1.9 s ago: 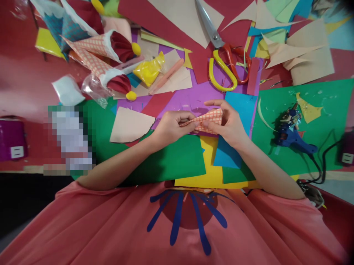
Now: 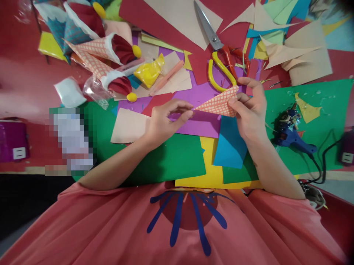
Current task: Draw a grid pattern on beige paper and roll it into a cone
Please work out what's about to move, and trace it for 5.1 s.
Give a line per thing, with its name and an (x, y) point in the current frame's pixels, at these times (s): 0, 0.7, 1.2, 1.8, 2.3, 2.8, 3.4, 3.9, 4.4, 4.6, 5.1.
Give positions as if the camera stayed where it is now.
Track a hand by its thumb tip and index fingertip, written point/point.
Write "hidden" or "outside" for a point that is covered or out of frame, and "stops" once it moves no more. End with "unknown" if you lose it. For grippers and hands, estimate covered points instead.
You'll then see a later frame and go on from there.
orange grid-patterned paper cone: (221, 104) (216, 111) (216, 113) (222, 108) (219, 109) (218, 110) (210, 113) (205, 113) (200, 117) (200, 117) (198, 120)
left hand: (193, 111)/(193, 109) (188, 121)/(191, 124) (188, 123)/(188, 127) (200, 111)/(191, 123) (193, 115)/(187, 124) (196, 115)/(188, 124) (199, 116)/(187, 128) (196, 125)/(198, 107) (186, 120)/(190, 113) (185, 119)/(188, 113) (187, 120)/(195, 108)
right hand: (231, 94)/(238, 81) (220, 103)/(223, 91) (218, 107)/(221, 94) (230, 101)/(236, 84) (228, 101)/(230, 86) (241, 91)/(233, 85) (216, 108)/(218, 97) (206, 116)/(211, 123) (202, 121)/(212, 135) (202, 122)/(216, 135) (195, 127)/(203, 138)

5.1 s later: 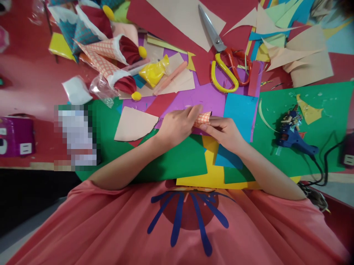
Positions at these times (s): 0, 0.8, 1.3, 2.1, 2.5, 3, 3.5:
orange grid-patterned paper cone: (200, 119) (200, 117) (213, 112) (208, 114) (207, 115) (209, 114) (199, 120)
left hand: (190, 119)/(198, 108) (188, 120)/(194, 108) (198, 119)/(202, 109) (201, 124)/(205, 108) (203, 124)/(205, 111) (202, 124)/(205, 109) (199, 123)/(200, 111)
right hand: (198, 126)/(205, 137) (200, 123)/(205, 132) (219, 106)/(225, 118) (206, 117)/(209, 120) (209, 114)/(209, 118) (204, 119)/(208, 124) (194, 147)/(190, 130)

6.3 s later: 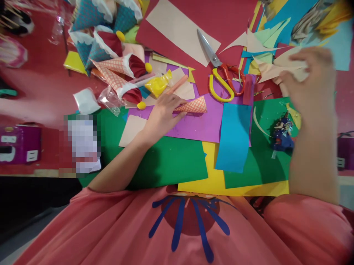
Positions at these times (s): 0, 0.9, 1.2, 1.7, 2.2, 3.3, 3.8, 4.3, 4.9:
orange grid-patterned paper cone: (192, 107) (181, 89) stops
beige tissue roll: (292, 68) (280, 83) (216, 121) (215, 119) (223, 124) (216, 141) (213, 140) (225, 138) (233, 131)
crumpled beige tissue sheet: hidden hidden hidden hidden (192, 117) (189, 137) (189, 138) (184, 145) (186, 145)
left hand: (185, 112)/(188, 106) (188, 109)/(186, 113) (199, 116)/(194, 119) (201, 123)/(198, 112) (188, 118)/(188, 101) (200, 121)/(193, 128) (196, 113)/(191, 125) (202, 136)/(195, 134) (202, 141)/(195, 140)
right hand: (276, 77)/(282, 62) (267, 104)/(259, 100) (216, 132)/(212, 113) (218, 127)/(206, 118) (229, 113)/(215, 113) (226, 123)/(214, 118) (222, 124)/(212, 118) (235, 111)/(219, 115) (246, 102)/(228, 108)

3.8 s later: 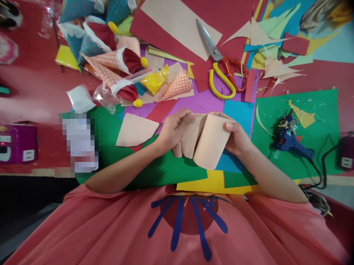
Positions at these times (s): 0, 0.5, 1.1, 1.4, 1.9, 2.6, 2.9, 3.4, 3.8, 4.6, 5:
beige tissue roll: (212, 141) (225, 139) (234, 131) (234, 132) (234, 134) (234, 125) (224, 131) (237, 136) (232, 138) (240, 150) (258, 141)
crumpled beige tissue sheet: (188, 137) (183, 144) (185, 144) (186, 145) (190, 152) (189, 124) (190, 101) stops
beige tissue sheet: hidden hidden hidden hidden hidden hidden (200, 131) (187, 130) (188, 133) (187, 130) (182, 109)
left hand: (195, 112)/(190, 123) (202, 135)/(194, 133) (201, 141)/(194, 139) (201, 141)/(194, 141) (206, 149)/(192, 148) (198, 119)/(192, 112) (198, 125)/(190, 129) (162, 127)/(158, 130) (207, 146)/(209, 120) (209, 150)/(208, 119) (208, 142)/(210, 116)
right hand: (222, 123)/(212, 116) (237, 109)/(220, 113) (248, 99)/(229, 106) (244, 102)/(231, 108) (233, 111)/(232, 110) (254, 96)/(230, 100) (234, 100)/(215, 114) (238, 121)/(230, 119) (231, 121)/(227, 120) (249, 135)/(241, 135) (280, 122)/(253, 120)

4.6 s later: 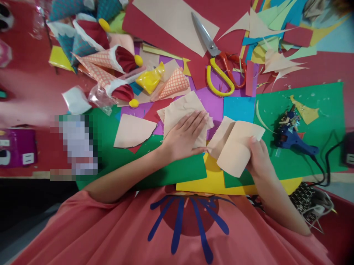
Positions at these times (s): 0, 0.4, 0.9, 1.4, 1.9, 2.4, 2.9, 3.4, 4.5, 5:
beige tissue roll: (240, 149) (258, 140) (232, 134) (231, 132) (229, 137) (237, 139) (262, 128) (301, 60) (300, 55) (300, 55)
crumpled beige tissue sheet: (186, 99) (186, 99) (186, 99) (186, 99) (186, 99) (186, 99) (186, 99) (186, 99) (186, 99) (164, 105)
beige tissue sheet: (185, 129) (178, 108) (178, 108) (178, 108) (178, 108) (178, 108) (178, 108) (178, 108) (178, 108) (161, 127)
beige tissue sheet: hidden (232, 129) (195, 134) (181, 135) (181, 134) (182, 133) (183, 132) (187, 133) (204, 134) (197, 138)
fan-shaped beige paper piece: (133, 131) (133, 131) (133, 131) (133, 131) (133, 131) (133, 131) (133, 131) (133, 131) (133, 131) (117, 131)
left hand: (208, 149)/(206, 118) (206, 141)/(208, 114) (196, 124)/(188, 94) (171, 122)/(168, 100) (204, 142)/(198, 113) (205, 143)/(197, 114) unknown
right hand: (249, 133)/(241, 133) (280, 119)/(253, 117) (251, 107)/(222, 117) (232, 127)/(228, 121) (230, 133)/(226, 128) (237, 137)/(234, 135) (258, 124)/(258, 117) (293, 67)/(331, 31) (228, 139)/(220, 125) (235, 140)/(226, 136)

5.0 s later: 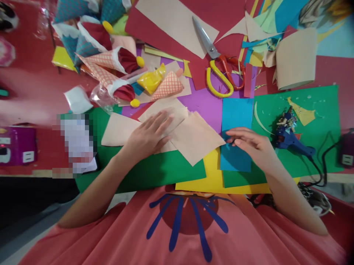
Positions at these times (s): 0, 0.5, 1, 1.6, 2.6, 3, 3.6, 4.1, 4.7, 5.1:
crumpled beige tissue sheet: (165, 105) (158, 108) (136, 111) stops
beige tissue sheet: (161, 127) (160, 127) (152, 130) stops
beige tissue sheet: (196, 138) (196, 137) (206, 137) (206, 130) (207, 126) (206, 126) (206, 126) (206, 126) (209, 126) (210, 127)
left hand: (171, 136)/(174, 115) (169, 140)/(170, 117) (174, 147)/(183, 138) (193, 145)/(193, 143) (192, 124)/(188, 126) (192, 124)/(188, 127) (192, 124)/(188, 126) (192, 123)/(188, 126) (197, 127)/(210, 120) (205, 133)/(209, 120)
right hand: (234, 140)/(225, 136) (222, 143)/(213, 140) (222, 153)/(213, 147) (219, 146)/(217, 147) (222, 130)/(226, 138) (221, 130)/(227, 138) (221, 130)/(228, 139) (221, 130)/(229, 138) (221, 129)/(228, 138) (224, 130)/(229, 133)

